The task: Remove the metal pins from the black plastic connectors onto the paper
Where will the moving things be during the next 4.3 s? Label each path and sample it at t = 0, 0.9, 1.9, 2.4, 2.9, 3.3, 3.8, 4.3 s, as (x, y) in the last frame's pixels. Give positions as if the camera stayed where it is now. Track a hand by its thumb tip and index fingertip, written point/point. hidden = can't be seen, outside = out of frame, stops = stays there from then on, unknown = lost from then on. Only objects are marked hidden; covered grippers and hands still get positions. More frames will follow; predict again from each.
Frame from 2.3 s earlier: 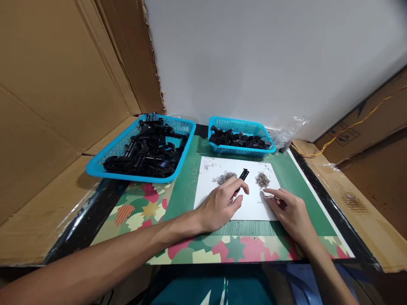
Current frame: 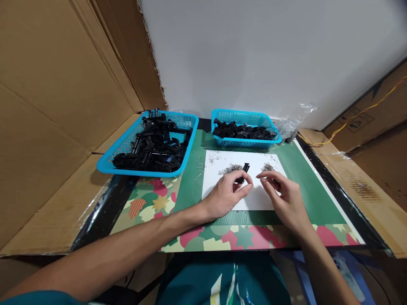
black plastic connector: (244, 172) (233, 160) (244, 172) (250, 186) (254, 189) stops
thin metal rod tool: (264, 179) hidden (262, 189) (266, 182) (264, 184) (263, 184) (262, 185) (265, 182)
left hand: (255, 186)/(253, 187) (240, 170)/(245, 174) (248, 181)/(250, 184) (248, 194)/(253, 185) (250, 197)/(255, 190) stops
right hand: (263, 180)/(257, 179) (249, 186)/(248, 189) (260, 185)/(259, 187) (261, 182)/(261, 185) (260, 186)/(260, 188) (261, 185)/(261, 189) (259, 187)/(265, 194) (265, 182)/(261, 184)

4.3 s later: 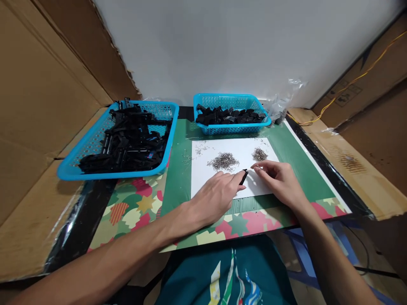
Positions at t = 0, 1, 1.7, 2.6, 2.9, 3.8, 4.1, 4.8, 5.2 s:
black plastic connector: (244, 177) (246, 179) (243, 178) (221, 150) (221, 149) (224, 151) (224, 151) (226, 154) (227, 155)
thin metal rod tool: (256, 169) (262, 165) (264, 160) (246, 162) (245, 160) hidden hidden (243, 167) (245, 164)
left hand: (243, 187)/(247, 180) (247, 191)/(248, 181) (247, 187)/(250, 178) (226, 159)/(229, 162) (226, 159)/(229, 162) (233, 163)/(236, 164) (232, 164)/(232, 167) (232, 167)/(234, 168) (233, 167)/(233, 170)
right hand: (256, 169)/(251, 171) (252, 170)/(252, 174) (254, 163)/(256, 166) (240, 164)/(239, 167) (240, 163)/(239, 165) (240, 162)/(239, 165) (236, 166)/(236, 169) (233, 171)/(237, 175) (234, 166)/(236, 170)

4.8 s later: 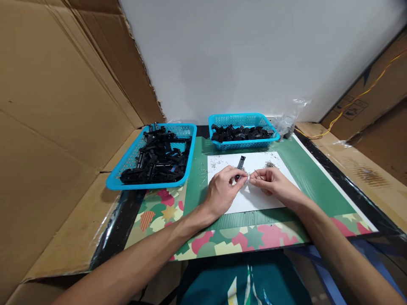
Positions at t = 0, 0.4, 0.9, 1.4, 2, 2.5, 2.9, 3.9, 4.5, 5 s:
black plastic connector: (240, 165) (242, 166) (241, 164) (243, 166) (245, 169) (243, 166) (244, 164) (253, 170) stops
thin metal rod tool: (257, 178) (258, 175) hidden hidden hidden hidden hidden (258, 194) (260, 200) (260, 201)
left hand: (246, 178)/(248, 178) (248, 178)/(247, 181) (247, 174)/(246, 178) (247, 178)/(246, 183) (248, 182)/(247, 186) (242, 171)/(250, 177) (247, 174)/(237, 150) (248, 181)/(254, 158) (249, 183)/(253, 161) (250, 184)/(257, 164)
right hand: (248, 181)/(251, 185) (248, 177)/(250, 181) (249, 175)/(248, 176) (250, 178)/(247, 180) (251, 179)/(248, 181) (258, 177)/(256, 178) (261, 177)/(257, 177) (261, 185)/(252, 190) stops

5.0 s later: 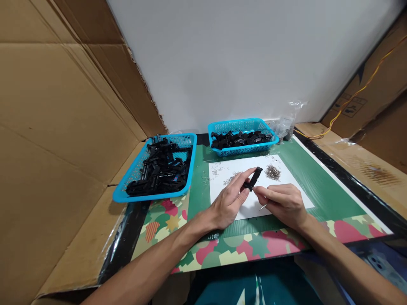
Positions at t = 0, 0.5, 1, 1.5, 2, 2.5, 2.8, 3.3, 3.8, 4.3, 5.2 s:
black plastic connector: (253, 179) (254, 178) (263, 190) (264, 197) (265, 198) (262, 203) (266, 201) (261, 201) (262, 203) (264, 202) (268, 198)
thin metal rod tool: (263, 207) (267, 200) (274, 192) (281, 184) (288, 176) (271, 185) (270, 183) hidden hidden hidden hidden
left hand: (251, 190)/(257, 168) (251, 187)/(253, 173) (261, 196)/(261, 189) (260, 203)/(260, 198) (263, 206)/(261, 201) (262, 208)/(262, 201) (262, 207)/(262, 201) (262, 206)/(262, 199) (262, 207)/(262, 201) stops
right hand: (261, 191)/(254, 194) (263, 188)/(253, 190) (269, 195)/(264, 197) (272, 189)/(274, 197) (275, 179)/(276, 191) (259, 195)/(264, 202) (262, 187)/(270, 197) (264, 198)/(261, 203) (267, 204)/(268, 208) stops

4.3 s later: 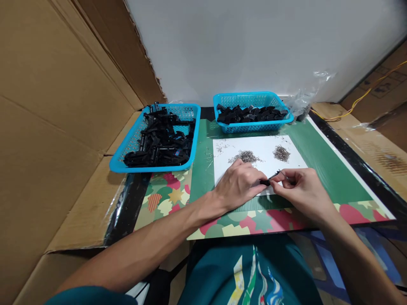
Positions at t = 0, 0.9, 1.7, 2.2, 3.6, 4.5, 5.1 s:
thin metal rod tool: hidden hidden (286, 162) (277, 165) (279, 180) (288, 172) (295, 165)
right hand: (272, 183)/(274, 189) (272, 184)/(271, 188) (272, 165)/(275, 178) (268, 167)/(275, 181) (274, 182)/(272, 185) (276, 183)/(270, 185) (272, 169)/(275, 179)

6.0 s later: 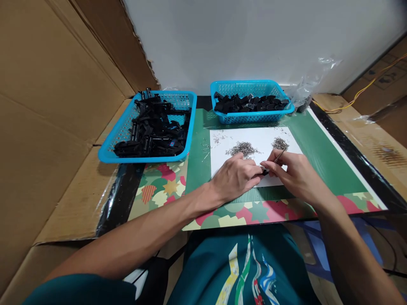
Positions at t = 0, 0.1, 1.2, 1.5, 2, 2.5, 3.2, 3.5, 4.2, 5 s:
black plastic connector: (265, 171) (264, 171) (270, 162) (271, 149) (217, 79) (221, 97) hidden hidden hidden hidden
black plastic connector: hidden hidden hidden hidden hidden hidden hidden hidden (199, 103) (264, 138)
thin metal rod tool: (279, 157) (277, 157) (311, 154) (300, 158) (288, 159) (274, 160) (257, 160) (262, 161) (281, 154) hidden
left hand: (260, 175)/(256, 178) (260, 175)/(255, 179) (261, 166)/(264, 161) (260, 155)/(264, 151) (219, 84)/(220, 82) (218, 91)/(225, 94) (157, 110)/(156, 118) (154, 131)/(155, 130) (200, 104)/(199, 105) (268, 157)/(260, 152)
right hand: (262, 162)/(270, 172) (262, 162)/(269, 171) (302, 151)/(299, 172) (296, 157)/(286, 160) (289, 162)/(278, 156) (287, 162)/(275, 161) (255, 167)/(255, 171) (258, 167)/(259, 174) (277, 157)/(271, 166) (273, 161)/(271, 170)

